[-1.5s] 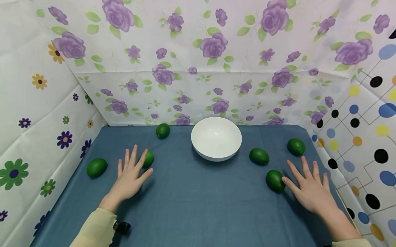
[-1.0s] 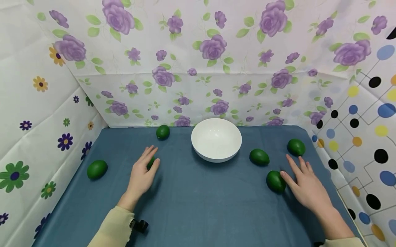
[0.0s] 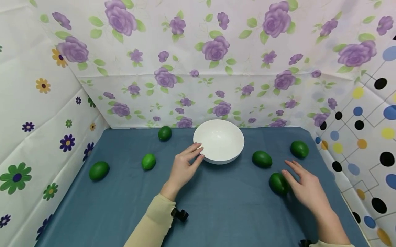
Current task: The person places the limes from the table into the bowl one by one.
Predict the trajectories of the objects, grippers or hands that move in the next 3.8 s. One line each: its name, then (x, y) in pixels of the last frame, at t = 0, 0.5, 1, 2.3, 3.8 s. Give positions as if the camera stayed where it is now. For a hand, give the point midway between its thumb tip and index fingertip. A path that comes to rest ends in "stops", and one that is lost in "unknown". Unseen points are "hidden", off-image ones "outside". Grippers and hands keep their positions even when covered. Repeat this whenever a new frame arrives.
left hand: (201, 151) (206, 153) (206, 155) (207, 156) (209, 158)
right hand: (279, 163) (279, 166) (280, 167) (280, 172) (278, 175)

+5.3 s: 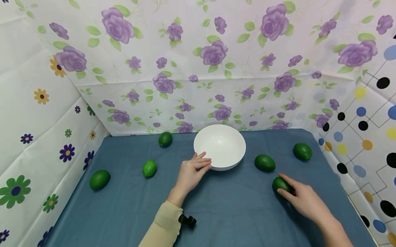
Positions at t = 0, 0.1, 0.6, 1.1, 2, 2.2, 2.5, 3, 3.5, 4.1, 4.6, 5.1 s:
dark green lime: (283, 187) (283, 188) (282, 188) (282, 188) (282, 188) (282, 188) (282, 186) (275, 182) (268, 176) (263, 173) (256, 169) (240, 160)
right hand: (272, 180) (272, 180) (272, 180) (272, 180) (272, 180) (272, 180) (271, 178) (265, 174) (260, 169) (255, 165) (249, 161) (235, 153)

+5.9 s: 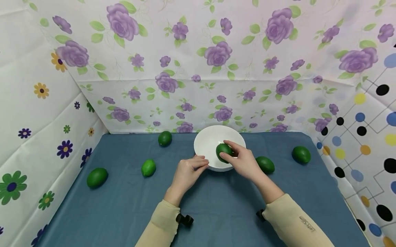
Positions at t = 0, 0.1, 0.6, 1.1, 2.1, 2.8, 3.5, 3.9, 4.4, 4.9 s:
dark green lime: (225, 153) (224, 153) (219, 147) (214, 147) (208, 151) (210, 150) stops
right hand: (219, 146) (218, 145) (214, 140) (208, 140) (203, 144) (204, 145) (205, 145) (206, 145) (208, 143) (215, 142)

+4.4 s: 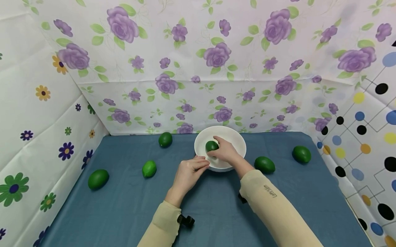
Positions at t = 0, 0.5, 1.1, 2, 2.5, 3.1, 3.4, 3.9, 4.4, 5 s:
right hand: (208, 144) (215, 142) (231, 146) (255, 149) (262, 155) (262, 159) (260, 161) (259, 161) stops

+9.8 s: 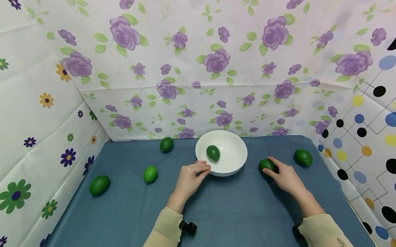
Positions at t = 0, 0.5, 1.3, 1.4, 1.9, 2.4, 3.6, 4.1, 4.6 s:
dark green lime: (268, 167) (268, 166) (268, 162) (268, 162) (268, 160) (267, 157) (262, 155) (261, 154) (258, 153)
right hand: (261, 162) (261, 159) (262, 155) (262, 155) (262, 153) (261, 151) (257, 149) (255, 149) (253, 148)

